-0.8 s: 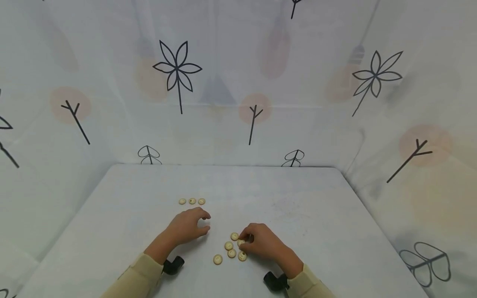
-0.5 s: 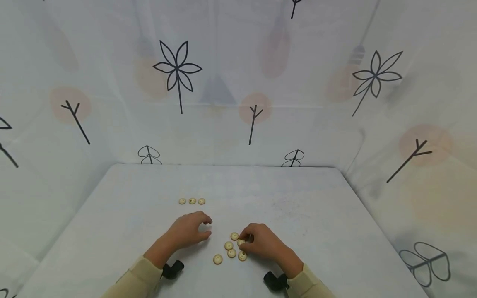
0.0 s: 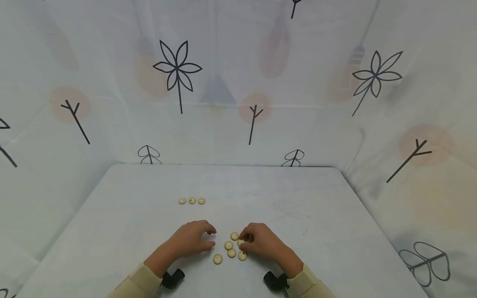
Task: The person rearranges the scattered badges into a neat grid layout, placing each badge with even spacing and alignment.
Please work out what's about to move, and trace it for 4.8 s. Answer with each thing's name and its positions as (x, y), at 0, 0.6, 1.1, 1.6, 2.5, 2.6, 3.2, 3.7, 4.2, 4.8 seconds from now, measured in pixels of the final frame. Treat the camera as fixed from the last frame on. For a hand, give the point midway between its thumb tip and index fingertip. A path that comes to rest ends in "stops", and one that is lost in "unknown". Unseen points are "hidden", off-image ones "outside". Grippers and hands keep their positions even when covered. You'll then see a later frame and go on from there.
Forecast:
round cream badge: (218, 259) (218, 259) (218, 259) (218, 259) (217, 255) (217, 254) (215, 247) (212, 236) (209, 227) (206, 219)
left hand: (221, 241) (226, 254) (226, 260) (226, 263) (226, 259) (226, 258) (223, 251) (220, 239) (217, 230) (214, 222)

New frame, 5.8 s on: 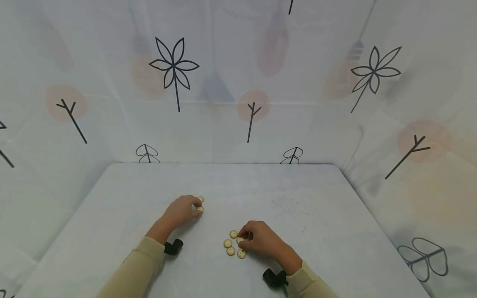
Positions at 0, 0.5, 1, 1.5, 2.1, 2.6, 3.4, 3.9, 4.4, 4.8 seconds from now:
left hand: (207, 211) (207, 208) (207, 209) (207, 209) (207, 208) (209, 209) (218, 220) (222, 230) (227, 239) (230, 244)

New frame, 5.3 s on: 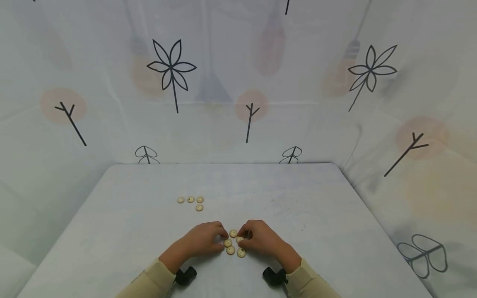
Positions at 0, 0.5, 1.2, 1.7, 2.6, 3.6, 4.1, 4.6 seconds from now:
round cream badge: (227, 243) (228, 243) (228, 243) (226, 241) (220, 235) (209, 228) (204, 225) (198, 220)
left hand: (233, 246) (236, 246) (235, 246) (234, 243) (228, 238) (216, 231) (211, 228) (205, 222)

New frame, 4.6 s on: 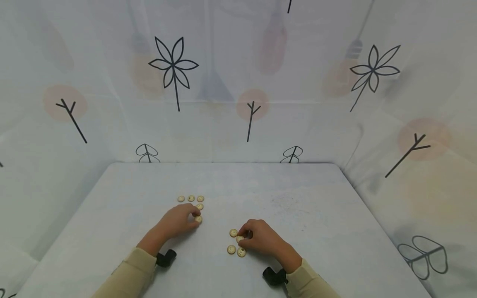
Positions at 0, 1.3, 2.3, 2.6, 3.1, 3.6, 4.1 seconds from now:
round cream badge: (198, 219) (191, 208) stops
left hand: (206, 221) (197, 211) (196, 209) (195, 209) (195, 211) (200, 215) (207, 223)

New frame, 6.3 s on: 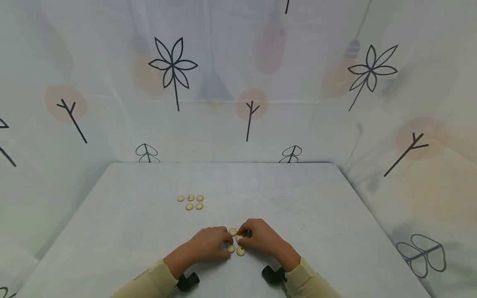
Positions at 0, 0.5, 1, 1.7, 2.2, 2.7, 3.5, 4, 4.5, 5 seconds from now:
round cream badge: (230, 248) (231, 249) (231, 248) (226, 243) (217, 237) (208, 228) (197, 221) (189, 217) (183, 214) (179, 211)
left hand: (237, 253) (239, 254) (238, 252) (236, 246) (226, 241) (217, 232) (206, 223) (197, 220) (190, 216) (186, 213)

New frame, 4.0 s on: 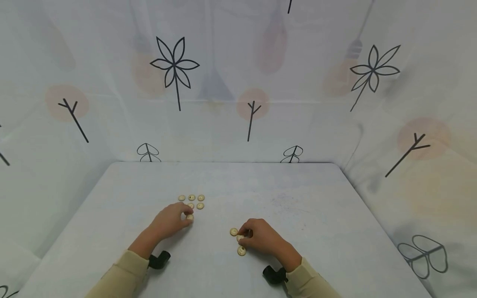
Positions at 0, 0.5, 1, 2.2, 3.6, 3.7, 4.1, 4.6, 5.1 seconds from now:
round cream badge: (190, 217) (184, 214) (180, 211) (181, 206) stops
left hand: (198, 219) (192, 216) (188, 213) (187, 209) (194, 207) (196, 207) (202, 210) (211, 215) (220, 221)

